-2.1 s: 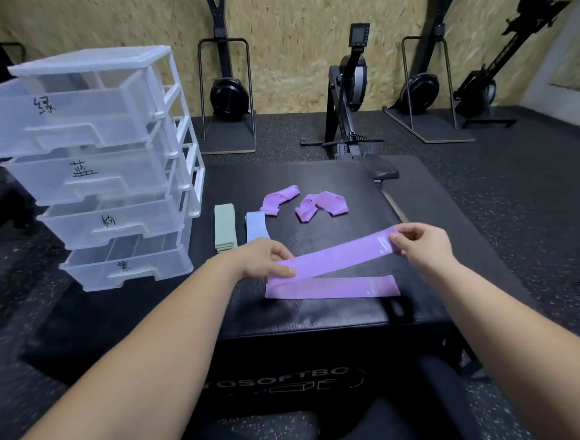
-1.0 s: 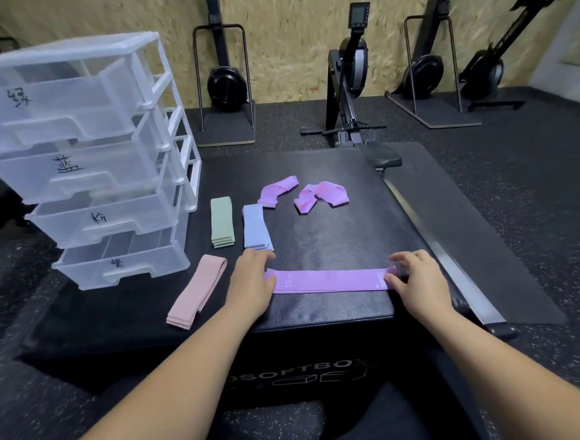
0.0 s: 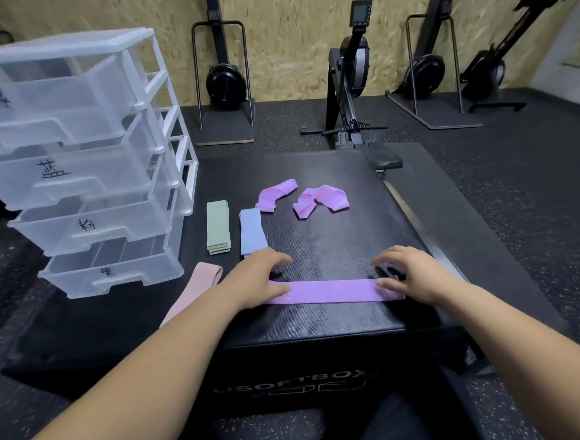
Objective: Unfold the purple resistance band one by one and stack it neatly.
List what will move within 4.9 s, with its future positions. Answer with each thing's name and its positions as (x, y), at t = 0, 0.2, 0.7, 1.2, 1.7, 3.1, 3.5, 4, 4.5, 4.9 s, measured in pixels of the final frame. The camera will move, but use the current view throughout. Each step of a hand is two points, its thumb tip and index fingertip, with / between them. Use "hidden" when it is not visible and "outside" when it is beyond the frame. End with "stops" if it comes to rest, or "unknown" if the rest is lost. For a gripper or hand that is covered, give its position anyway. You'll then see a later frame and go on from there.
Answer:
purple resistance band: (321, 199) (321, 199) (321, 199) (326, 198) (323, 208) (316, 198) (331, 206) (322, 213) (321, 245) (331, 281)
left hand: (289, 287)/(289, 258) (305, 266)/(305, 242) (319, 232)/(316, 215) (313, 210)/(317, 212) (316, 239)/(318, 231) (320, 172)/(320, 176) (328, 150)/(327, 143) (326, 155)/(323, 155) (258, 204)/(257, 200) (256, 271)/(255, 264)
right hand: (378, 285)/(373, 267) (355, 260)/(353, 244) (335, 237)/(338, 220) (337, 239)/(338, 221) (347, 223)/(349, 214) (338, 174)/(334, 172) (336, 151)/(332, 139) (325, 185)/(329, 171) (359, 281)/(359, 272) (396, 288)/(393, 274)

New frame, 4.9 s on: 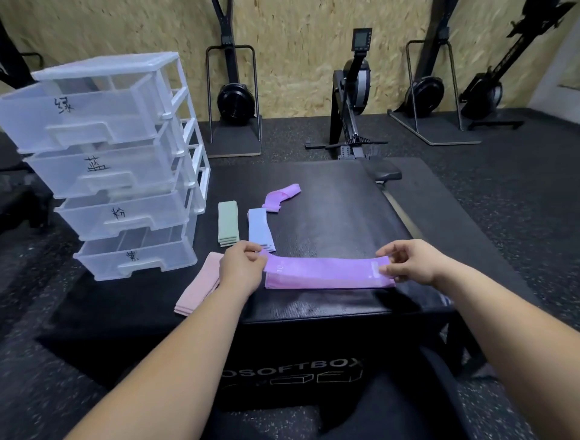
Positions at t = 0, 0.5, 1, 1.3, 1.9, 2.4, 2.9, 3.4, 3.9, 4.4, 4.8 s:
purple resistance band: (280, 196) (280, 196) (280, 196) (280, 196) (280, 196) (281, 189) (289, 186) (304, 193) (317, 202) (311, 210) (309, 203)
left hand: (262, 257)/(262, 251) (270, 271)/(271, 264) (289, 293)/(293, 266) (287, 287)/(291, 265) (300, 243)/(300, 228) (280, 209)/(281, 205) (284, 194)/(286, 196) (304, 156)/(306, 156) (318, 173)/(316, 160) (318, 175)/(315, 163) (309, 171)/(308, 170)
right hand: (386, 274)/(384, 263) (382, 274)/(379, 263) (374, 294)/(365, 271) (377, 288)/(367, 273) (336, 248)/(331, 234) (311, 224)/(312, 216) (310, 214)/(314, 216) (306, 170)/(309, 166) (328, 157)/(324, 155) (323, 170)/(319, 152) (321, 163)/(318, 149)

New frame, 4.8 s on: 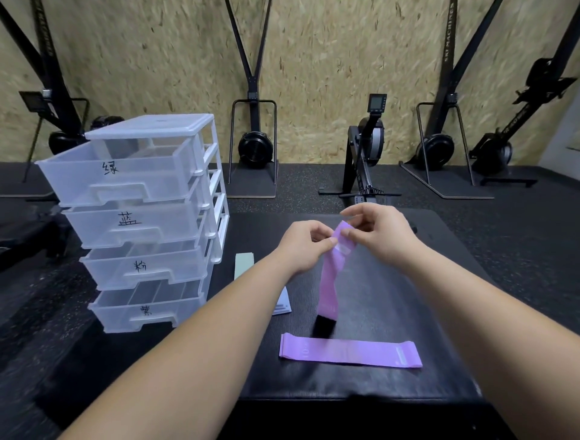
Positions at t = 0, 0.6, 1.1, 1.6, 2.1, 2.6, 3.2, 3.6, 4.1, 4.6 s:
purple resistance band: (332, 270) (339, 265) (355, 331) (351, 348) (352, 353) (352, 353) (353, 352) hidden hidden hidden
left hand: (333, 239)/(333, 238) (332, 285)/(327, 275) (294, 355)/(303, 339) (288, 335)/(287, 324) (286, 336)/(294, 329) (299, 342)/(300, 332) (304, 360)/(309, 336) (333, 359)/(337, 330) (354, 360)/(354, 338) (353, 360)/(353, 339)
right hand: (346, 234)/(344, 220) (364, 229)/(364, 232) (406, 305)/(405, 308) (414, 343)/(418, 351) (406, 354)/(413, 337) (399, 362)/(402, 337) (405, 368)/(396, 346) (408, 351)/(413, 336) (405, 359)/(414, 349) (407, 355)/(414, 354)

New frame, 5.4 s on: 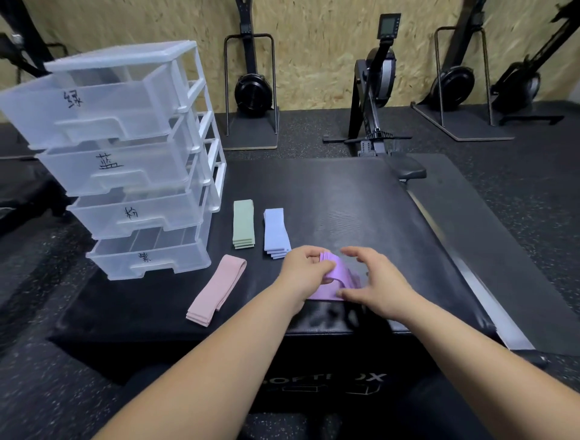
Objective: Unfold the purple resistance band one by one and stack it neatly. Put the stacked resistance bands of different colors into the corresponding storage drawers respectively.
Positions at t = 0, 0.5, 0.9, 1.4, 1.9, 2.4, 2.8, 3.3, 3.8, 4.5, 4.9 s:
stack of purple resistance bands: (333, 279) (301, 285) (307, 288) (303, 276) (296, 291) (297, 275) stops
stack of green resistance bands: (244, 223) (244, 223) (244, 223) (244, 223) (244, 223) (244, 223) (244, 223) (247, 223) (241, 206) (211, 171) (132, 106)
left hand: (329, 267)/(331, 258) (274, 278)/(273, 268) (278, 280)/(284, 274) (290, 286)/(301, 260) (291, 294)/(286, 278) (281, 257)/(271, 240) (249, 218)/(236, 203) (240, 221)/(229, 212) (242, 214)/(223, 198) (206, 158)/(201, 157) (97, 82)/(102, 86)
right hand: (340, 295)/(342, 256) (326, 299)/(322, 270) (324, 286)/(322, 278) (322, 270)/(316, 251) (316, 266)/(309, 250) (299, 245)/(295, 232) (266, 212)/(262, 203) (246, 208)/(249, 195) (248, 203)/(239, 194) (206, 146)/(202, 122) (108, 79)/(100, 83)

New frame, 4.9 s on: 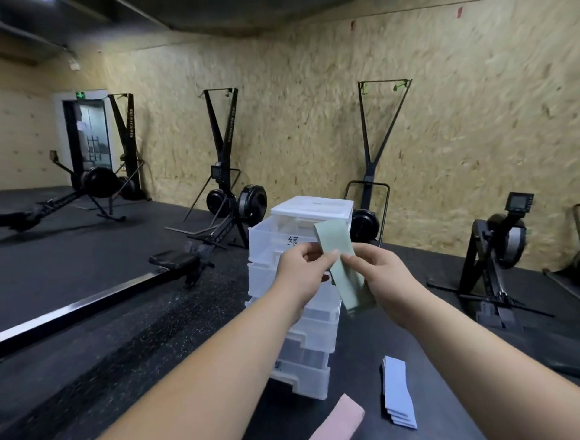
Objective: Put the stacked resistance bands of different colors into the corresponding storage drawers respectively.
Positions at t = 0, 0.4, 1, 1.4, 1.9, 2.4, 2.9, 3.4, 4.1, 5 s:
stack of green resistance bands: (344, 266) (319, 225) (308, 250) (314, 244) stops
stack of blue resistance bands: (398, 390) (398, 390) (398, 390) (398, 390) (398, 390) (398, 390) (397, 392) (398, 397) (395, 344) (304, 256)
clear plastic drawer labeled 绿: (290, 243) (294, 249) (295, 251) (296, 247) (301, 237) stops
clear plastic drawer labeled 蓝: (267, 281) (267, 281) (267, 281) (267, 281) (267, 281) (267, 281) (267, 281) (267, 281) (267, 281) (290, 284)
left hand: (335, 251)/(331, 250) (292, 257)/(274, 247) (298, 261)/(277, 246) (305, 259)/(281, 242) (329, 261)/(312, 244) (400, 353)/(391, 331) (392, 379)/(370, 365) (393, 391)/(375, 370) (396, 334)/(386, 332) (286, 295)/(274, 282)
right hand: (344, 253)/(336, 252) (312, 215)/(309, 214) (303, 244)/(301, 250) (309, 224)/(311, 218) (376, 264)/(378, 255) (409, 351)/(410, 336) (396, 369)/(396, 356) (401, 382)/(398, 372) (399, 325)/(401, 305) (302, 251)/(301, 254)

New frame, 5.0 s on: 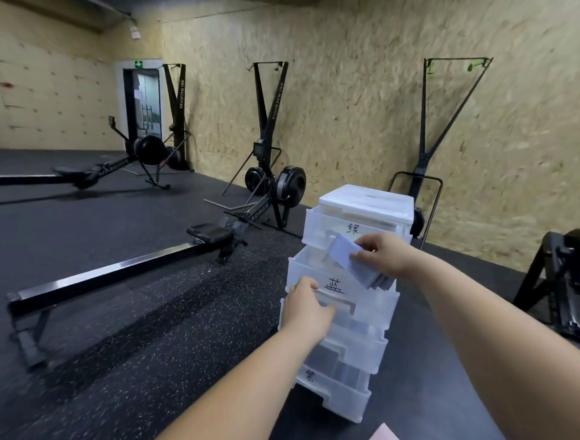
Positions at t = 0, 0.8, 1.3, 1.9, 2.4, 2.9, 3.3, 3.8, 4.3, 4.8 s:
stack of blue resistance bands: (359, 261) (349, 292) (348, 282) stops
stack of pink resistance bands: (383, 433) (383, 433) (383, 433) (383, 433) (383, 433) (383, 433) outside outside (348, 333) (345, 304)
clear plastic drawer labeled 蓝: (337, 290) (336, 293) (338, 281) (337, 282) (337, 282) (337, 282) (337, 282) (337, 282) (337, 282) (343, 271)
clear plastic drawer labeled 粉: (340, 340) (340, 340) (340, 340) (340, 340) (340, 340) (340, 340) (340, 340) (340, 340) (340, 340) (327, 333)
left hand: (331, 302)/(318, 285) (345, 297)/(316, 281) (354, 296)/(320, 272) (418, 385)/(391, 341) outside outside outside/(367, 432) (381, 436)/(378, 418) (337, 317)/(331, 318) (330, 343)/(306, 326)
right hand: (357, 254)/(354, 258) (349, 285)/(349, 292) (374, 269)/(371, 260) (445, 391)/(439, 373) outside outside outside outside/(397, 432) (353, 326)/(351, 329) (340, 298)/(340, 298)

